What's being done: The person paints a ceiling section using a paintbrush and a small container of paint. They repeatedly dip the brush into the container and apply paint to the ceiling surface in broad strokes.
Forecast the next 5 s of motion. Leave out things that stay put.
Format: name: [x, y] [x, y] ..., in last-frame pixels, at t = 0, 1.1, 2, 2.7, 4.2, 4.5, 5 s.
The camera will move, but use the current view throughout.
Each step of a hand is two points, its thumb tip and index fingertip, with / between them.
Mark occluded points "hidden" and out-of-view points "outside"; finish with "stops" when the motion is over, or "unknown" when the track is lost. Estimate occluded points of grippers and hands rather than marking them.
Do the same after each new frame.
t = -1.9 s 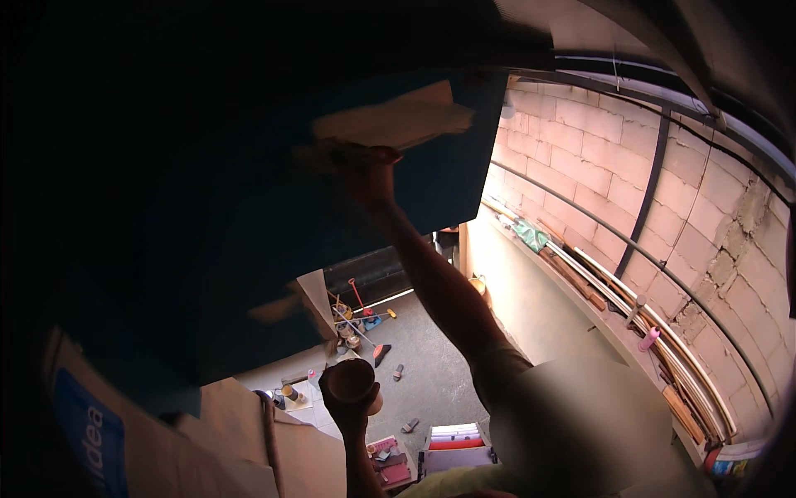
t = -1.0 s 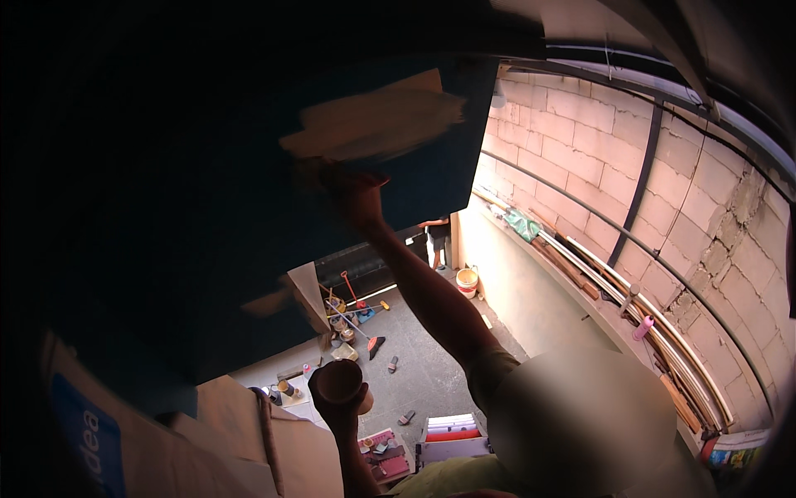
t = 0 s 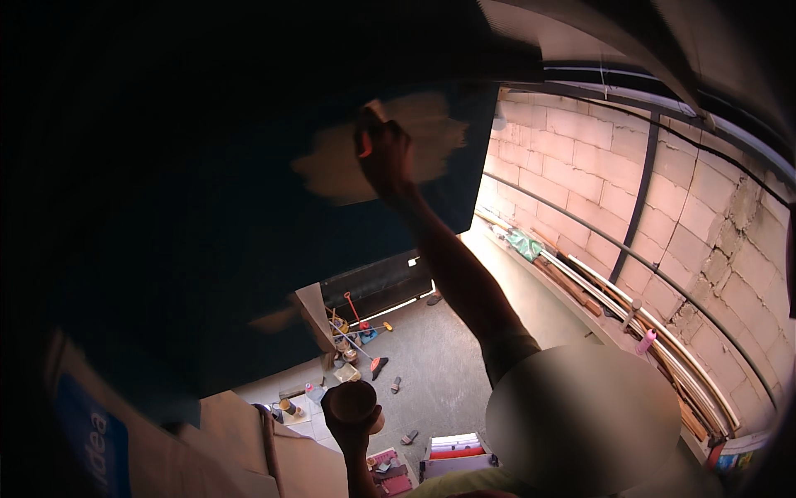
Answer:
wide paintbrush with red handle: [369, 124] [340, 141] [326, 171] [338, 190] [545, 159] [379, 146] [496, 129]
left hand: [381, 409]/[341, 390] [388, 412]/[349, 390] [387, 411]/[349, 386] [384, 426]/[344, 403] [380, 411]/[342, 390] [375, 418]/[337, 399] [371, 416]/[331, 397]
right hand: [366, 131]/[367, 110] [329, 141]/[331, 129] [322, 172]/[323, 152] [330, 197]/[331, 177] [531, 149]/[531, 143] [351, 149]/[353, 131] [476, 123]/[478, 117]

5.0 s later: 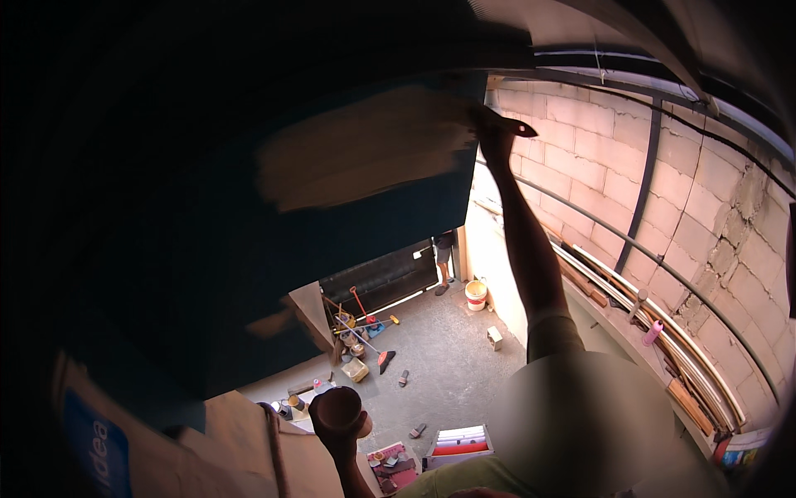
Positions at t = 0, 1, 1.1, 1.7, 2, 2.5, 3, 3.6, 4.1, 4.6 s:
wide paintbrush with red handle: [489, 120] [289, 184] [310, 177] [545, 148] [437, 157] [377, 176] [529, 161] [323, 226] [539, 177] [323, 242]
small round paint cup: [338, 408] [338, 422] [334, 424] [338, 415] [340, 420] [340, 423] [353, 416] [342, 430] [356, 408] [350, 426]
left hand: [366, 416]/[327, 397] [368, 426]/[325, 408] [366, 429]/[322, 410] [367, 422]/[325, 404] [368, 428]/[324, 408] [372, 430]/[328, 409] [383, 424]/[340, 403] [373, 435]/[330, 418] [386, 416]/[345, 393] [379, 432]/[337, 413]
right hand: [467, 114]/[469, 107] [278, 195]/[277, 179] [296, 188]/[294, 172] [535, 138]/[530, 139] [421, 160]/[423, 146] [366, 186]/[368, 169] [520, 154]/[513, 153] [319, 232]/[309, 220] [530, 172]/[532, 162] [308, 246]/[305, 230]

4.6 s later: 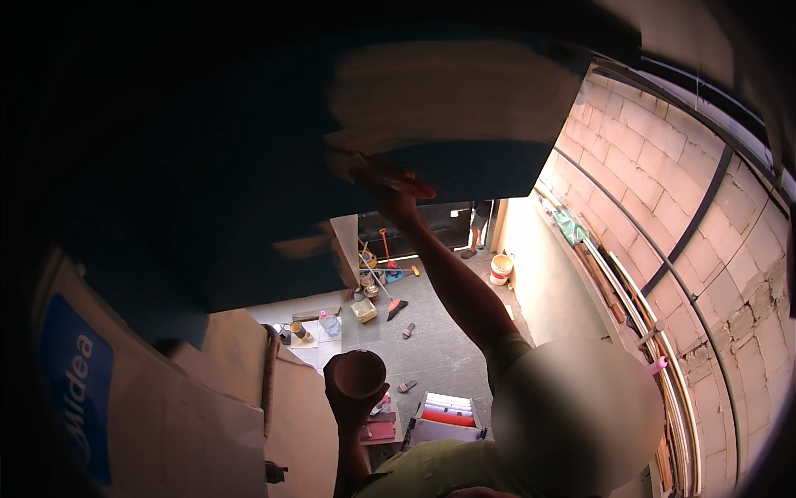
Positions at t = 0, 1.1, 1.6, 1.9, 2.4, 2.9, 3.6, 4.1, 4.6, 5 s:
wide paintbrush with red handle: [382, 174] [411, 188] [592, 195] [563, 185] [379, 93] [394, 73] [468, 71] [584, 94] [419, 72] [474, 61]
small round paint cup: [359, 375] [370, 372] [366, 361] [374, 359] [355, 370] [360, 366] [364, 363] [375, 364] [368, 365] [363, 363]
left hand: [388, 387]/[350, 357] [399, 387]/[362, 354] [393, 376]/[359, 343] [398, 373]/[365, 342] [382, 383]/[348, 355] [385, 379]/[352, 350] [389, 378]/[357, 348] [403, 377]/[370, 349] [393, 379]/[360, 350] [389, 375]/[356, 347]
right hand: [365, 175]/[366, 158] [396, 190]/[401, 173] [585, 186]/[586, 181] [557, 177]/[556, 171] [355, 82]/[350, 81] [373, 55]/[367, 54] [452, 47]/[451, 42] [579, 87]/[580, 75] [396, 56]/[393, 48] [454, 43]/[451, 37]

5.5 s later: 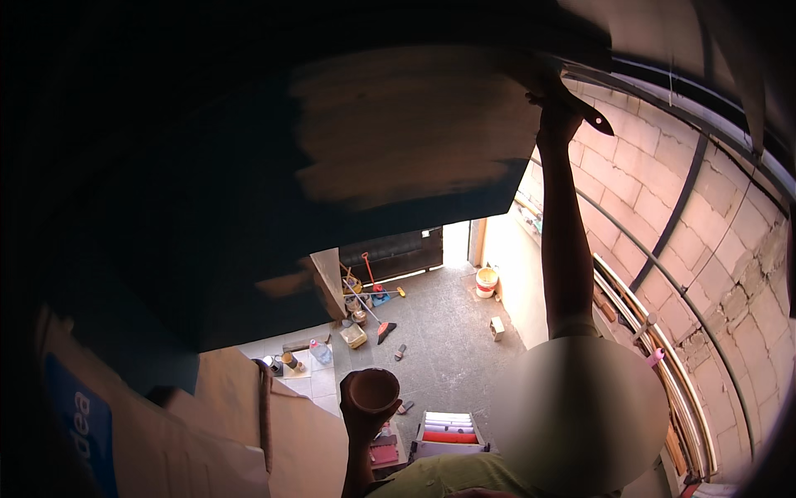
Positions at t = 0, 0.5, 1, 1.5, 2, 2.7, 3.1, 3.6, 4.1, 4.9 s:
wide paintbrush with red handle: [556, 92] [374, 114] [567, 112] [385, 131] [574, 141] [354, 186] [574, 174] [476, 172] [425, 157] [493, 191]
small round paint cup: [373, 391] [368, 395] [381, 389] [389, 389] [385, 390] [370, 404] [383, 395] [392, 396] [376, 400] [397, 394]
left hand: [402, 402]/[369, 375] [395, 407]/[360, 381] [408, 403]/[373, 375] [412, 404]/[377, 375] [412, 405]/[376, 374] [400, 415]/[364, 388] [409, 410]/[372, 379] [419, 409]/[383, 380] [406, 413]/[370, 384] [424, 409]/[387, 377]
right hand: [548, 79]/[549, 72] [350, 112]/[351, 95] [556, 105]/[554, 101] [357, 133]/[356, 114] [567, 141]/[566, 134] [336, 193]/[338, 174] [563, 171]/[563, 164] [464, 172]/[469, 155] [417, 160]/[412, 141] [481, 187]/[483, 174]

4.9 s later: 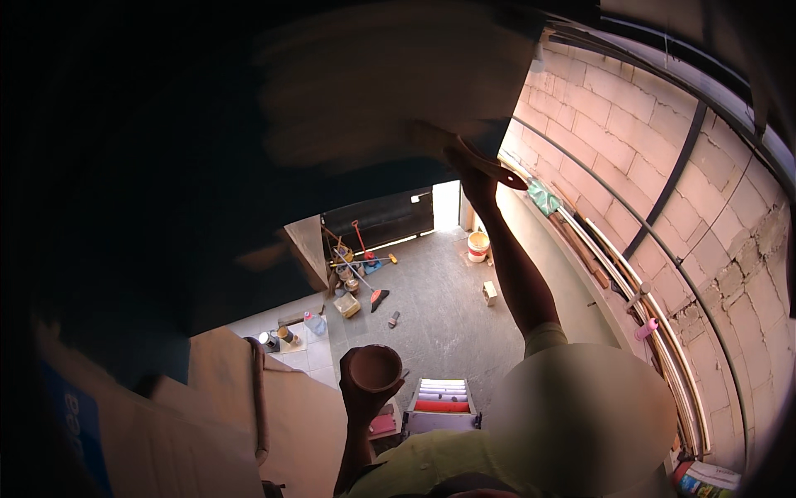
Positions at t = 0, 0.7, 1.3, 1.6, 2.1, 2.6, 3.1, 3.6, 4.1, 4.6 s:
wide paintbrush with red handle: [465, 152] [533, 172] [333, 170] [484, 150] [567, 203] [329, 185] [479, 137] [580, 173] [319, 151] [500, 107]
small round paint cup: [374, 369] [376, 368] [358, 374] [372, 363] [381, 365] [365, 374] [370, 363] [392, 356] stops
left hand: [403, 383]/[364, 352] [404, 383]/[366, 352] [385, 386]/[349, 357] [398, 378]/[361, 347] [405, 381]/[366, 348] [396, 386]/[358, 356] [397, 378]/[362, 347] [417, 374]/[382, 337] stops
right hand: [452, 148]/[454, 135] [524, 166]/[524, 158] [321, 181]/[308, 166] [470, 149]/[473, 136] [559, 194]/[563, 190] [313, 187]/[312, 168] [466, 131]/[467, 120] [576, 168]/[576, 161] [286, 162]/[283, 137] [490, 102]/[487, 91]

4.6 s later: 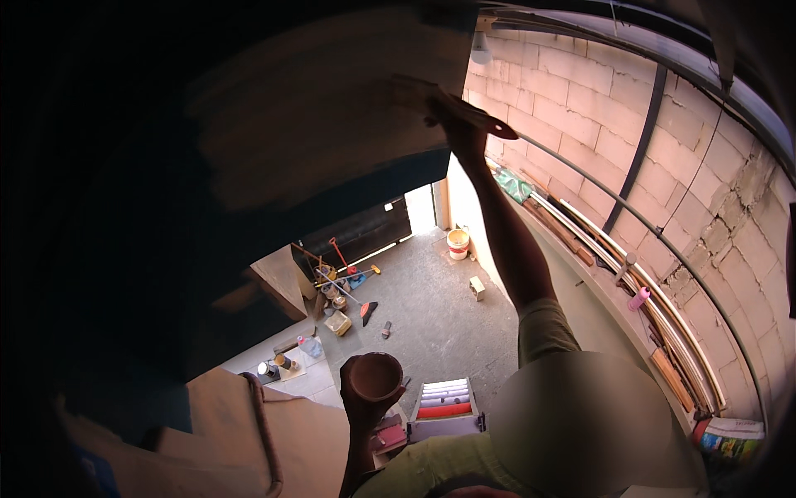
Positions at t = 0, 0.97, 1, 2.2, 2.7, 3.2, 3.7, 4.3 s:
wide paintbrush with red handle: [450, 106] [316, 247] [308, 248] [330, 216] [505, 181] [310, 241] [502, 186] [409, 205]
small round paint cup: [374, 377] [365, 391] [363, 392] [358, 396] [382, 384] [364, 390] [371, 379] [357, 393]
left hand: [405, 391]/[364, 361] [393, 402]/[351, 377] [391, 403]/[349, 379] [389, 407]/[347, 379] [409, 397]/[369, 366] [392, 399]/[347, 374] [399, 391]/[355, 360] [385, 405]/[343, 377]
right hand: [438, 103]/[435, 91] [305, 251]/[301, 234] [293, 254]/[288, 237] [319, 219]/[318, 204] [496, 175]/[497, 170] [296, 246]/[293, 229] [495, 178]/[494, 172] [394, 199]/[394, 191]

